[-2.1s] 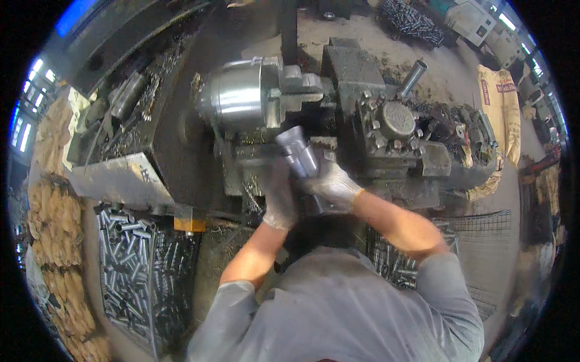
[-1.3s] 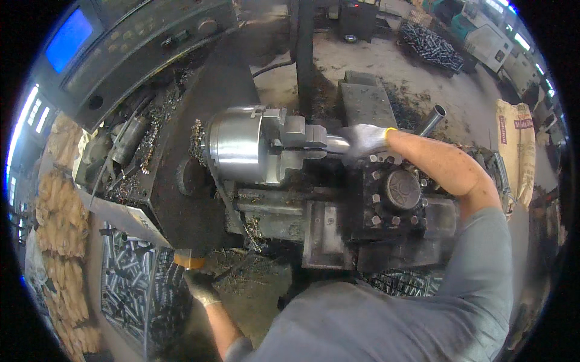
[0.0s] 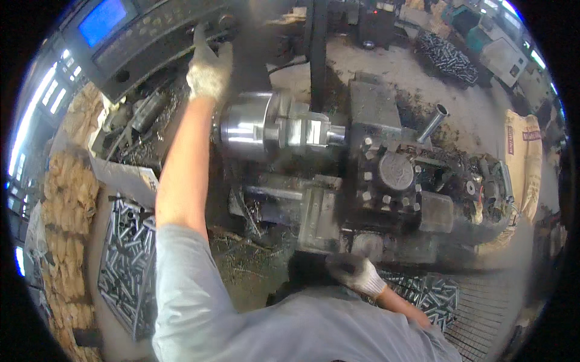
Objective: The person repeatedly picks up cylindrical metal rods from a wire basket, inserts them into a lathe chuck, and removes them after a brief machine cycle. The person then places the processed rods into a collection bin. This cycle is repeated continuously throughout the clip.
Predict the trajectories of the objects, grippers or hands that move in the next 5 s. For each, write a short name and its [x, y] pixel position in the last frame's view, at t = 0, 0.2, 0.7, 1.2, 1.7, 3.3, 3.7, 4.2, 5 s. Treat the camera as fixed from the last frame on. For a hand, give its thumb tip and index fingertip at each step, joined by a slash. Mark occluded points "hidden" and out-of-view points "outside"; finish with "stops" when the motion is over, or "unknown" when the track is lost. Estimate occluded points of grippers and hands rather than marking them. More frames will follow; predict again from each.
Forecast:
left hand: [231, 50]/[202, 35] [251, 118]/[234, 93] [284, 249]/[283, 243] outside outside outside outside outside outside
right hand: [333, 273]/[330, 260] [319, 277]/[314, 264] [317, 281]/[312, 270] [240, 340]/[236, 335] outside outside outside outside outside

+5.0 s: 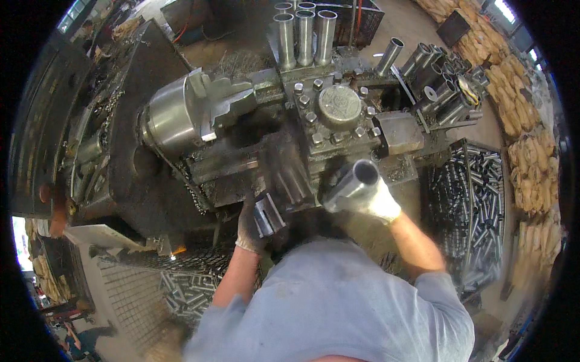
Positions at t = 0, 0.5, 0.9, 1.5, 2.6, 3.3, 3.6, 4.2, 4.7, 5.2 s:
flared steel tube: [352, 186] [354, 180] [354, 180] [354, 180] [354, 180] [354, 180] [354, 180] [355, 182] outside outside
flared steel tube: [324, 38] [324, 38] [314, 16] [241, 204] [266, 85] [265, 89] [265, 89] [265, 89] hidden hidden
split metal sleeve: [268, 214] [257, 229] [227, 187] [287, 170] hidden hidden hidden hidden hidden hidden
left hand: [248, 190]/[272, 189] [228, 215]/[254, 200] [246, 183]/[210, 158] [206, 187]/[230, 180] [180, 260]/[189, 257] [110, 231]/[96, 230] [71, 149]/[47, 151] [302, 279]/[293, 275] [316, 359]/[311, 358] [396, 344]/[394, 339]
right hand: [342, 206]/[341, 185] [377, 62]/[374, 53] [314, 27]/[316, 12] [285, 187]/[293, 175] [287, 104]/[287, 90] [403, 101]/[403, 90] [409, 170]/[407, 159] [353, 182]/[355, 160] [309, 348]/[297, 339] outside

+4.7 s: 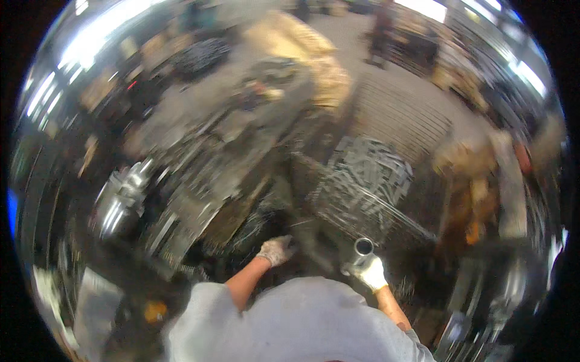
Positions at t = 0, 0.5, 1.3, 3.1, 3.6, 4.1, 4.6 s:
flared steel tube: [143, 168] [143, 168] [143, 168] [197, 206] hidden hidden hidden
flared steel tube: [361, 254] [217, 166] [208, 156] [208, 156] [208, 156] [170, 237] [117, 162]
split metal sleeve: hidden hidden hidden [206, 221] [199, 205] [189, 198] [130, 153]
left hand: [296, 249]/[293, 240] [202, 307]/[208, 307] [217, 295]/[221, 294] [192, 215]/[195, 210] [185, 220]/[194, 214] [164, 231]/[173, 225] [125, 194]/[103, 183]
right hand: [346, 268]/[357, 262] [226, 186]/[231, 175] [161, 155]/[151, 154] [224, 214]/[224, 215] [253, 160]/[251, 145] [198, 208]/[198, 199] [142, 159]/[124, 144]

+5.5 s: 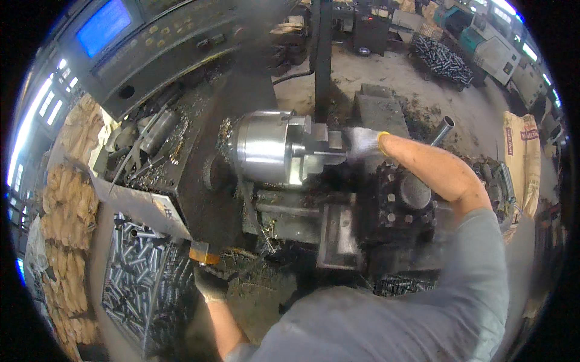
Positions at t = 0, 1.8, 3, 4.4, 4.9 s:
left hand: [198, 266]/[207, 266] outside outside outside outside
right hand: [355, 163]/[350, 146] [248, 346]/[245, 343] [162, 298]/[160, 296] outside outside

